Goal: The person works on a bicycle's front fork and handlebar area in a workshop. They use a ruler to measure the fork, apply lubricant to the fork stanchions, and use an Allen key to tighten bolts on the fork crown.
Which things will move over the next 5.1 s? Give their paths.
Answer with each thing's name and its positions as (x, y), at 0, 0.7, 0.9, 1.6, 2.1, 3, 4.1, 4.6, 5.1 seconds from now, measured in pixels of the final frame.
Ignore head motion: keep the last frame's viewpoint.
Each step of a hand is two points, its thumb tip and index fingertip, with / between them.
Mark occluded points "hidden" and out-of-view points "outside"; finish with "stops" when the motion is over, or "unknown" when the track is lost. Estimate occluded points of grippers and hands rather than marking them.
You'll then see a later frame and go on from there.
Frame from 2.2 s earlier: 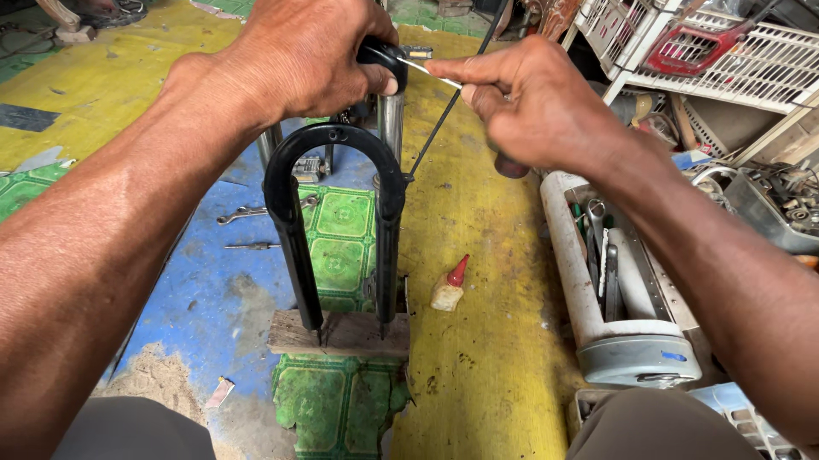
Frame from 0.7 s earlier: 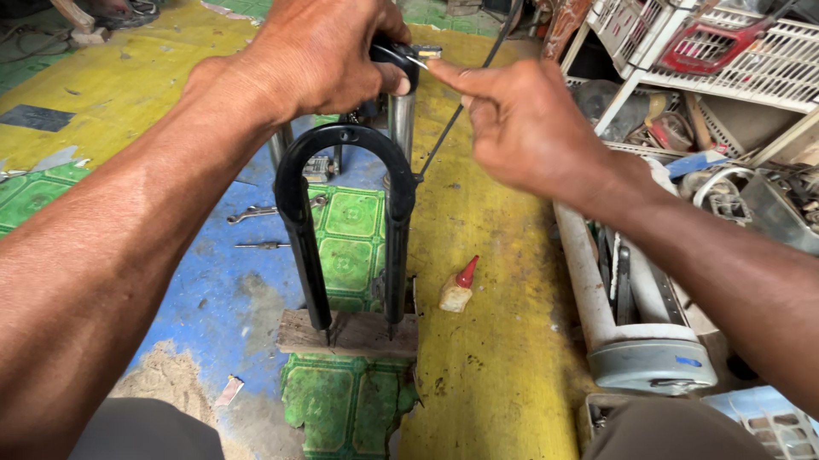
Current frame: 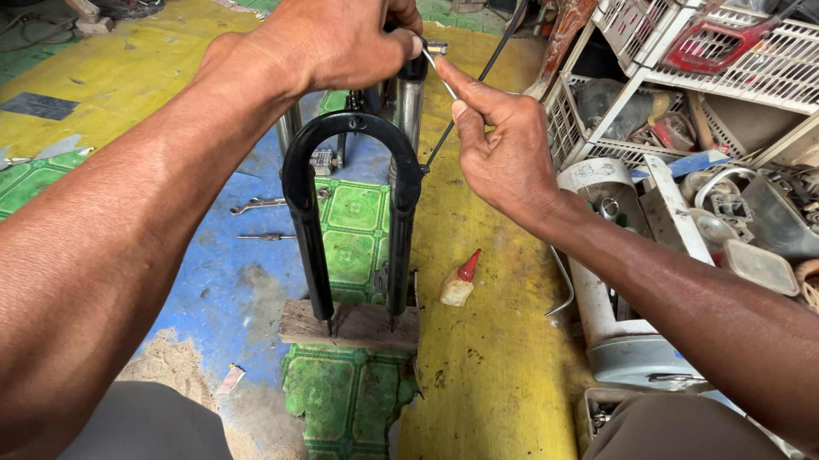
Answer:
long bent metal rod (Allen key): (450, 92) (434, 56) (450, 89) (742, 131) (448, 88) (473, 71) (498, 231) (483, 77) (458, 15)
left hand: (415, 46)/(414, 34) (409, 47)/(413, 36) (396, 44)/(409, 36) (392, 30)/(393, 25) (392, 22)/(384, 34) (399, 10)/(400, 25) (390, 21)/(392, 33) (381, 26)/(366, 17) (383, 35)/outside
right hand: (456, 107)/(441, 61) (481, 96)/(440, 48) (456, 103)/(439, 55) (510, 68)/(453, 50) (454, 102)/(437, 58) (503, 82)/(458, 55) (446, 110)/(435, 66) (513, 88)/(485, 70) (478, 26)/(464, 24)

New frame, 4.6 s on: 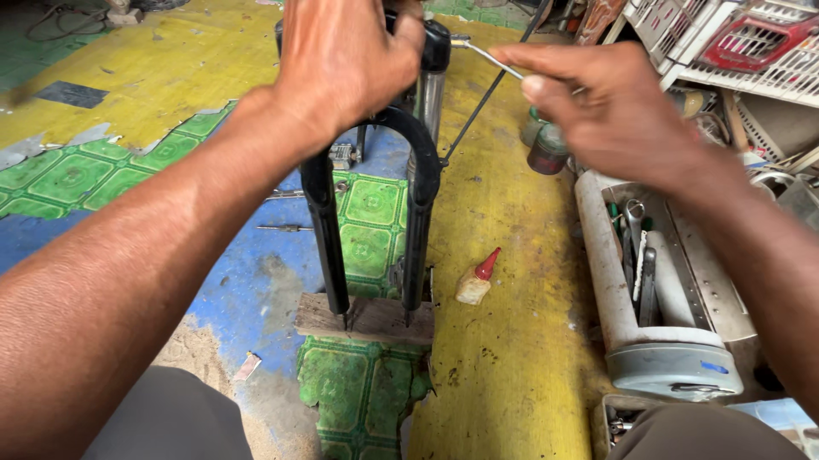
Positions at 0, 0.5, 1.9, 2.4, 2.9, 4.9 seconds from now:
long bent metal rod (Allen key): (512, 72) (487, 7) (450, 45) (459, 49) (462, 52) (459, 45)
left hand: (408, 18)/(393, 9) (410, 28)/outside (420, 57)/outside (419, 58)/(362, 1) (414, 59)/outside (415, 53)/outside
right hand: (543, 83)/(513, 65) (508, 18)/(493, 16) (461, 55)/(443, 55) (471, 57)/(463, 56) (476, 62)/(463, 61) (477, 45)/(442, 25)

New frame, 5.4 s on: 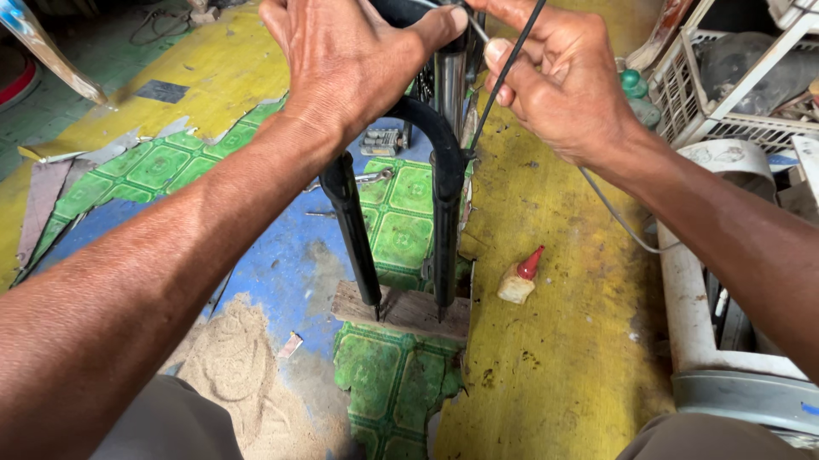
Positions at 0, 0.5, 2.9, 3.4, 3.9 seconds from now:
long bent metal rod (Allen key): (585, 175) (487, 25) (597, 197) (593, 185) (492, 19)
right hand: (489, 51)/(464, 3) (505, 43)/outside (487, 54)/(465, 5) (481, 40)/outside (514, 44)/(472, 4)

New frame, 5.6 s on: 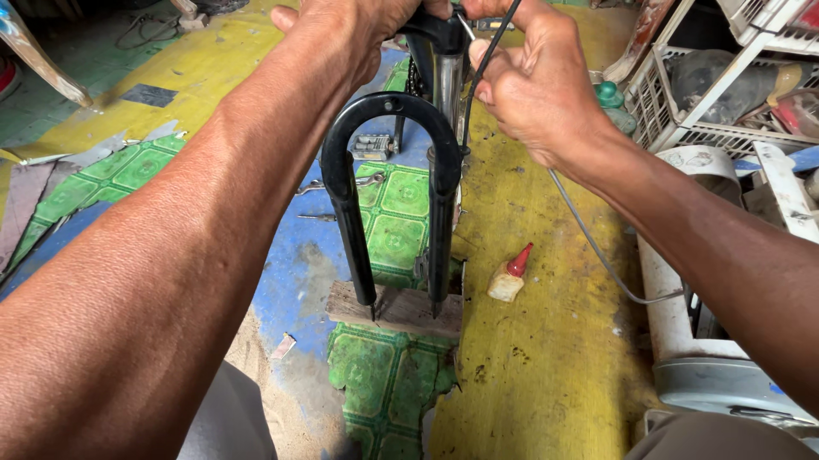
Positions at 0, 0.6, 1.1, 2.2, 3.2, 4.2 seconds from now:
long bent metal rod (Allen key): (557, 181) (586, 162) (471, 13) (580, 149) (467, 16) (465, 1)
left hand: outside/(424, 15) (402, 9)/(386, 21) (448, 6)/(433, 5) (437, 26)/(440, 10) (410, 26)/outside (447, 13)/(419, 4)
right hand: (479, 62)/(466, 12) (479, 47)/(472, 12) (479, 47)/(467, 17) (485, 47)/(473, 15) (489, 32)/(470, 19) (473, 42)/(471, 43)

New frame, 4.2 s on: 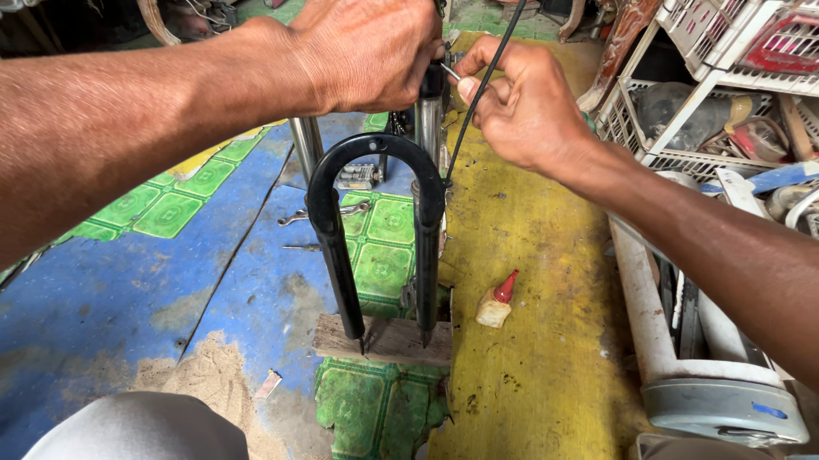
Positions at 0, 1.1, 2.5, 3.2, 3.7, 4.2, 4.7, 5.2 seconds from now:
long bent metal rod (Allen key): (453, 74) (559, 185) (555, 389) stops
oil bottle with red nozzle: (496, 304) (496, 304) (508, 279) (570, 247) (566, 238) (559, 218) (563, 197) (592, 78)
small black fork cap: hidden hidden hidden (476, 148) (468, 191) hidden hidden hidden
left hand: (429, 58)/(402, 50) (434, 57)/(419, 48) (381, 30)/(410, 47) (456, 136)/(448, 149) (473, 159)/(489, 160) (558, 162)/(534, 184) (552, 125)/(524, 151) (459, 86)/(436, 110)
right hand: (455, 85)/(453, 86) (481, 51)/(473, 56) (509, 275)/(504, 257) (534, 245)/(539, 222) (524, 242)/(539, 196) (531, 234)/(552, 173) (531, 229)/(554, 195) (586, 117)/(608, 87)

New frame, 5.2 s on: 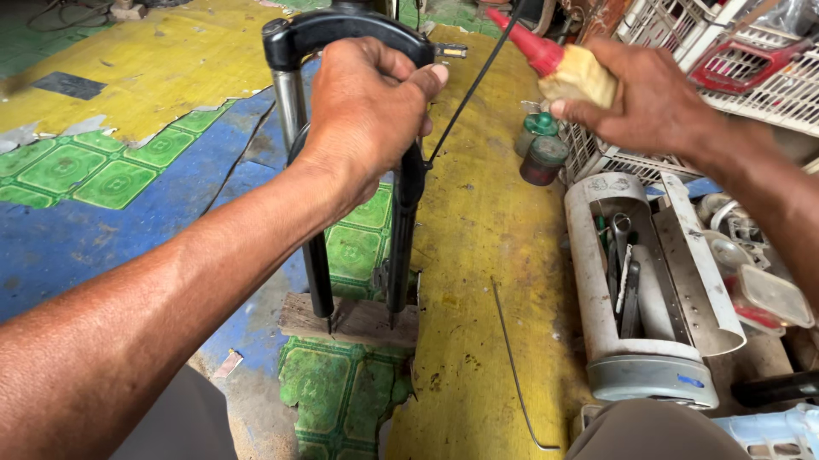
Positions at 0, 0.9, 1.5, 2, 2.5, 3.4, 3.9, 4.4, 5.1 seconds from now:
oil bottle with red nozzle: (568, 72) (547, 15) outside (555, 1) (541, 46) (569, 83) (606, 181) (544, 286) outside
small black fork cap: hidden hidden hidden hidden hidden (389, 86) (426, 115) (416, 154) hidden
left hand: (446, 67)/(423, 89) (434, 80)/(431, 94) (436, 83)/(428, 82) (435, 86)/(420, 71) (412, 25)/(398, 69) (391, 53)/(411, 52) (434, 91)/(446, 91) (434, 135)/(441, 130) (645, 233)/(627, 221)
right hand: (555, 111)/(576, 86) (558, 52)/outside (564, 40)/outside (564, 45)/outside (542, 90)/(558, 50) (557, 123)/(576, 86) (587, 202)/(584, 177) (533, 283)/(546, 276) (811, 298)/outside

